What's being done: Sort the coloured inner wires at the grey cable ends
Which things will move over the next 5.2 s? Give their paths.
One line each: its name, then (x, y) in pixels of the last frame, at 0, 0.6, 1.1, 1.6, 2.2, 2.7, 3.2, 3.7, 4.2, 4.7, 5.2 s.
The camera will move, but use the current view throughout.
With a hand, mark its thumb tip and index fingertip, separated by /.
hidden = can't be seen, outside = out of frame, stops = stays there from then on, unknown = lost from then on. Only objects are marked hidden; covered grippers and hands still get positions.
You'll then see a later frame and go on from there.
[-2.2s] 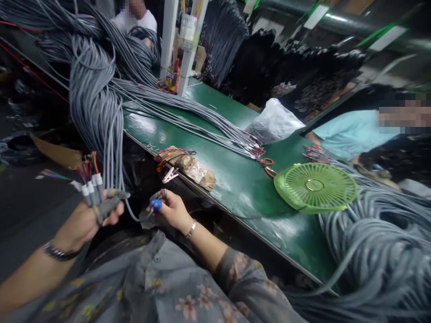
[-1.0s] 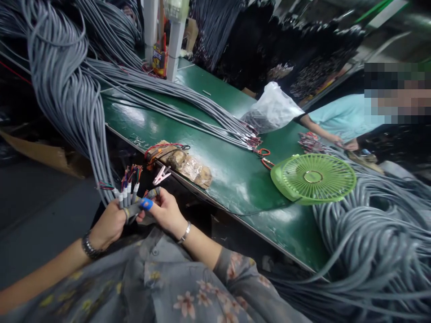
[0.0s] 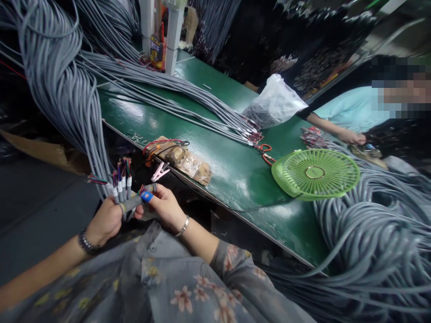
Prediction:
bunch of grey cables with coloured wire ends: (120, 191) (124, 193) (123, 195) (117, 190) (128, 192) (119, 190) (114, 187) (118, 183) (132, 178) (134, 179) (128, 179)
left hand: (146, 203)/(139, 205) (144, 205)/(138, 207) (144, 207)/(138, 209) (145, 199)/(137, 203) (151, 202)/(143, 209) (147, 198)/(140, 203) (142, 194)/(134, 200) (145, 195)/(138, 199) (154, 191)/(143, 200) stops
right hand: (136, 196)/(143, 195) (140, 190)/(150, 197) (132, 195)/(141, 197) (146, 186)/(154, 197) (139, 189)/(149, 194) (140, 193)/(151, 197) (133, 206)/(146, 204) (168, 167)/(160, 184) (163, 157)/(152, 171) (164, 157)/(154, 170) (163, 158)/(156, 170)

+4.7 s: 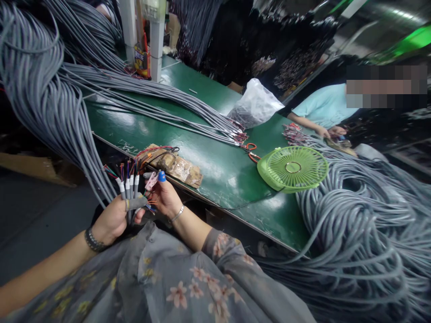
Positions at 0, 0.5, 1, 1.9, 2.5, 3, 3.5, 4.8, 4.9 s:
left hand: (150, 201)/(141, 207) (147, 200)/(138, 207) (147, 199)/(141, 201) (146, 204)/(139, 207) (146, 198)/(142, 199) (145, 204)/(139, 206) (146, 200)/(139, 205) (149, 193)/(143, 196) (149, 195)/(142, 197)
right hand: (157, 164)/(147, 178) (156, 166)/(150, 177) (159, 171)/(154, 183) (152, 170)/(149, 182) (155, 165)/(146, 179) (158, 166)/(148, 182) (157, 169)/(152, 183) (153, 165)/(146, 181) (155, 164)/(148, 178)

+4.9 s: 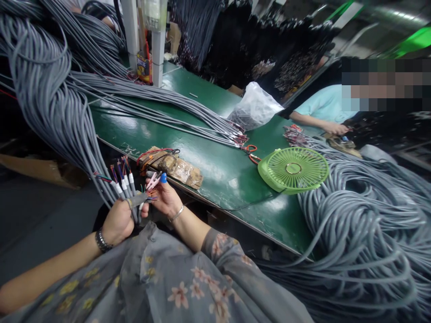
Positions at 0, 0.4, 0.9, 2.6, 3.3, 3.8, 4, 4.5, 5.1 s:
bunch of grey cables with coloured wire ends: (124, 188) (125, 191) (119, 190) (136, 204) (131, 200) (123, 191) stops
left hand: (150, 196)/(144, 198) (151, 199)/(144, 203) (146, 197)/(141, 201) (153, 216)/(144, 216) (152, 210)/(144, 208) (150, 203)/(141, 203) (152, 201)/(144, 200) (153, 204)/(145, 204) (152, 200)/(145, 200)
right hand: (156, 166)/(150, 180) (159, 168)/(149, 178) (159, 174)/(157, 185) (141, 205)/(148, 204) (139, 201)/(145, 201) (159, 171)/(154, 185) (158, 167)/(150, 182) (159, 168)/(148, 182) (156, 166)/(148, 178)

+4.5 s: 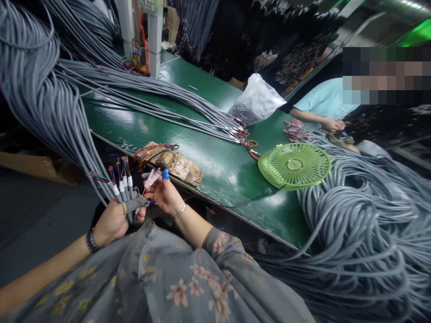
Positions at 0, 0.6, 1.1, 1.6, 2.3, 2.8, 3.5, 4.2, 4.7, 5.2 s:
bunch of grey cables with coloured wire ends: (123, 189) (120, 188) (116, 193) (113, 187) (114, 192) (130, 201) (119, 197) (116, 199) stops
left hand: (151, 202)/(143, 202) (150, 198)/(142, 198) (144, 201)/(138, 201) (144, 195)/(135, 195) (144, 199)/(136, 198) (148, 217)/(141, 212) (149, 209)/(137, 210) (143, 210)/(134, 209) (142, 205)/(135, 203) (142, 204)/(134, 203)
right hand: (157, 164)/(146, 179) (154, 162)/(146, 175) (160, 164)/(150, 177) (153, 164)/(148, 177) (154, 167)/(146, 182) (137, 201)/(144, 201) (140, 201)/(144, 199) (134, 203)/(139, 200) (136, 195)/(147, 198) (132, 195)/(141, 197)

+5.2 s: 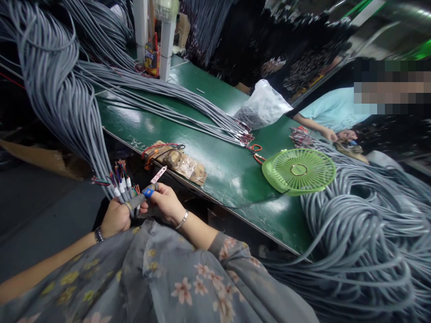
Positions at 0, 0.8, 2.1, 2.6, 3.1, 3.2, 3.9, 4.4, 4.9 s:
bunch of grey cables with coloured wire ends: (123, 190) (117, 187) (121, 190) (119, 189) (119, 189) (119, 189) (122, 184) (131, 177) (129, 182)
left hand: (148, 199)/(140, 198) (145, 197)/(139, 196) (147, 201)/(139, 202) (147, 198)/(138, 201) (147, 197)/(138, 200) (147, 197)/(139, 199) (149, 196)/(142, 198) (155, 191)/(149, 190) (155, 195)/(147, 194)
right hand: (139, 190)/(147, 193) (154, 185)/(156, 194) (138, 191)/(149, 194) (142, 190)/(146, 193) (141, 188)/(147, 194) (141, 188)/(147, 194) (158, 166)/(154, 179) (161, 161)/(152, 174) (162, 160)/(153, 174)

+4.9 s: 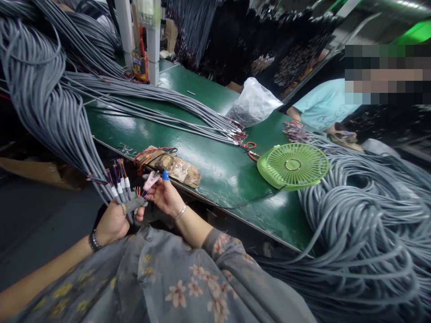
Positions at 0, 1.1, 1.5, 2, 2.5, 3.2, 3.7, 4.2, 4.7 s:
bunch of grey cables with coloured wire ends: (121, 190) (114, 192) (119, 191) (109, 191) (112, 188) (113, 191) (112, 197) (110, 201) (111, 194)
left hand: (148, 202)/(140, 202) (144, 199)/(136, 200) (147, 198)/(140, 198) (138, 195)/(133, 198) (141, 194)/(135, 196) (144, 196)/(135, 199) (142, 207)/(134, 201) (139, 210)/(134, 203) (142, 202)/(135, 195)
right hand: (155, 165)/(147, 180) (152, 171)/(149, 182) (151, 170)/(148, 179) (151, 171)/(148, 179) (155, 171)/(153, 184) (156, 171)/(147, 185) (140, 195)/(147, 198) (143, 185)/(146, 195) (152, 168)/(147, 181)

